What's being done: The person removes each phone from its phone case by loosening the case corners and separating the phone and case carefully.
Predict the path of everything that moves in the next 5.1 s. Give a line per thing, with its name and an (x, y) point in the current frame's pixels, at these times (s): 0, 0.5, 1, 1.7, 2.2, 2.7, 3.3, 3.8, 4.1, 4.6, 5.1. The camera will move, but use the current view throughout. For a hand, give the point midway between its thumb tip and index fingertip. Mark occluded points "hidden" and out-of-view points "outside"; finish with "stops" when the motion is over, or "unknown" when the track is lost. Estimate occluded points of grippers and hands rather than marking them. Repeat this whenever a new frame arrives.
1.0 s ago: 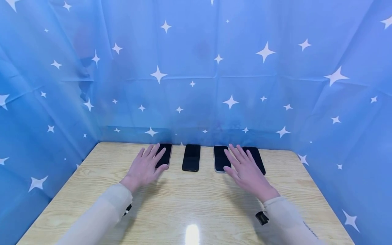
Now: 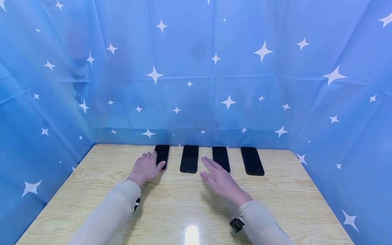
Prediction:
black-screen smartphone: (162, 156) (162, 156) (162, 156) (163, 155) (164, 155) (168, 160) (179, 164) (185, 166) (190, 167) (193, 168) (192, 170)
pink phone case: (161, 157) (161, 157) (161, 157) (162, 157) (165, 156) (168, 160) (179, 164) (185, 166) (190, 167) (193, 168) (192, 170)
left hand: (163, 157) (163, 158) (164, 158) (164, 159) (166, 160) (167, 161) (179, 167) (185, 169) (189, 171) (193, 172) (193, 175)
right hand: (206, 165) (201, 167) (199, 167) (198, 166) (200, 164) (202, 160) (205, 159) stops

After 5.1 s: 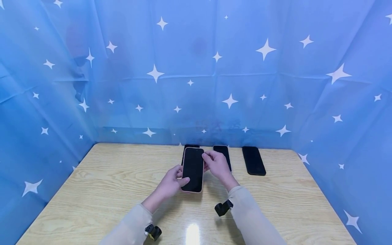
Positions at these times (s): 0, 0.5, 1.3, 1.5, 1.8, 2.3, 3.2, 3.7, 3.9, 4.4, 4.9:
black-screen smartphone: (193, 169) (195, 173) (195, 174) (195, 175) (196, 174) (196, 174) (189, 161) (186, 155) stops
pink phone case: (193, 170) (195, 173) (195, 174) (195, 175) (196, 174) (196, 174) (189, 161) (186, 155) stops
left hand: (194, 175) (196, 180) (195, 181) (195, 181) (195, 181) (193, 182) (190, 167) (188, 162) stops
right hand: (207, 155) (208, 155) (211, 156) (212, 157) (213, 157) (214, 157) (203, 161) (200, 165) (202, 165) stops

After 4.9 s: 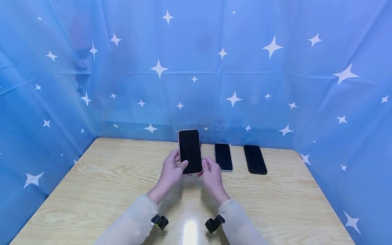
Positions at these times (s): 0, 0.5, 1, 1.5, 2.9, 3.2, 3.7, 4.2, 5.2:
pink phone case: (190, 152) (191, 152) (189, 152) (189, 154) (186, 155) (185, 156) (181, 156) (179, 155) (173, 148)
left hand: (191, 159) (192, 160) (190, 159) (189, 161) (187, 163) (187, 163) (187, 163) (182, 162) (171, 155)
right hand: (205, 162) (205, 162) (203, 163) (204, 168) (198, 174) (197, 175) (201, 176) (203, 175) (206, 174)

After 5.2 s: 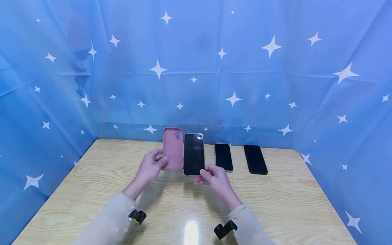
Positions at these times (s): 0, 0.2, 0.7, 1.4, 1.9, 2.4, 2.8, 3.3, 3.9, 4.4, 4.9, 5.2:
black-screen smartphone: (194, 154) (195, 155) (194, 161) (193, 171) (190, 179) (187, 185) (186, 189) (184, 190) stops
pink phone case: (173, 148) (172, 147) (170, 144) (168, 142) (167, 142) (167, 143) (167, 144) (167, 145) (168, 146) (167, 146) (168, 148) (168, 150)
left hand: (171, 155) (169, 154) (167, 150) (164, 147) (164, 148) (164, 148) (164, 149) (164, 150) (165, 149) (164, 150) stops
right hand: (206, 174) (206, 175) (205, 181) (205, 191) (201, 199) (196, 205) (195, 208) (194, 210) (195, 213) (194, 212) (196, 207) (198, 203)

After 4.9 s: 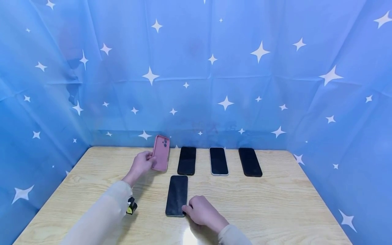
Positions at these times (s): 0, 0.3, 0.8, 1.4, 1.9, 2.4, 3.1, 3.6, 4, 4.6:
left hand: (159, 157) (159, 158) (158, 160) (159, 160) (157, 157) (166, 152) (180, 159) (186, 161) (192, 165) (196, 167)
right hand: (192, 212) (193, 207) (194, 200) (198, 197) (205, 188) (211, 173) (212, 170) stops

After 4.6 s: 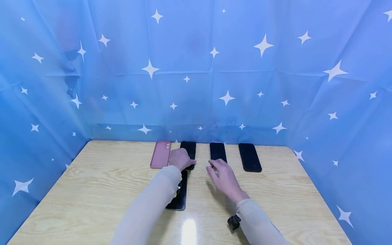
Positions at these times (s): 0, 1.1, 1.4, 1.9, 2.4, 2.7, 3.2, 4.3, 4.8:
smartphone in black case: (189, 154) (189, 153) (190, 153) (190, 150) (193, 154) (195, 156) (199, 159) (202, 162) (202, 164)
left hand: (196, 163) (189, 156) (190, 154) (189, 154) (190, 159) (192, 162) (196, 165) (202, 171) (202, 171)
right hand: (212, 164) (211, 159) (211, 158) (211, 155) (213, 149) (214, 146) (214, 145) (217, 146) (221, 148)

